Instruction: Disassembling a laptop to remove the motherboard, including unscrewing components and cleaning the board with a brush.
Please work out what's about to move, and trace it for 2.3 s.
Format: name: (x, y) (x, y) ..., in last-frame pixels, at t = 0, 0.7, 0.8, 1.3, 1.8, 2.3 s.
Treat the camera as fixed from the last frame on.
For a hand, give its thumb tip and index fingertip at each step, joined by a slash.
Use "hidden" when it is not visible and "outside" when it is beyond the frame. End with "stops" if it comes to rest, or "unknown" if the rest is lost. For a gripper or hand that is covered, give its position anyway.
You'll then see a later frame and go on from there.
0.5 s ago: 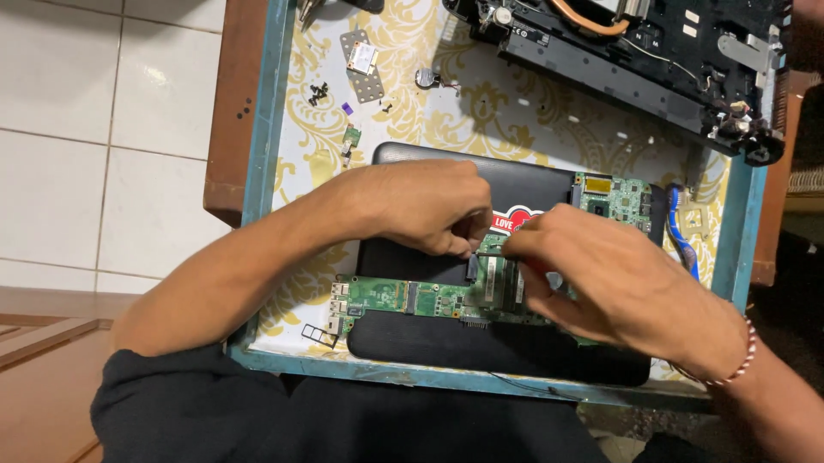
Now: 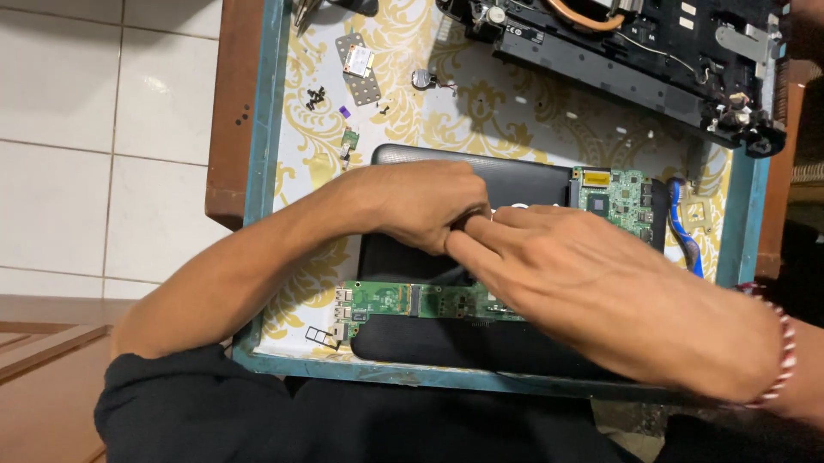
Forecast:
left hand: (454, 243)/(438, 226) (470, 252)/(454, 233) (471, 247)/(448, 228) (471, 246)/(439, 225) (470, 251)/(438, 228) (467, 248)/(465, 252)
right hand: (535, 277)/(465, 259) (512, 288)/(502, 260) (477, 277)/(504, 253) (491, 256)/(508, 241) (536, 275)/(491, 252) (556, 252)/(523, 211)

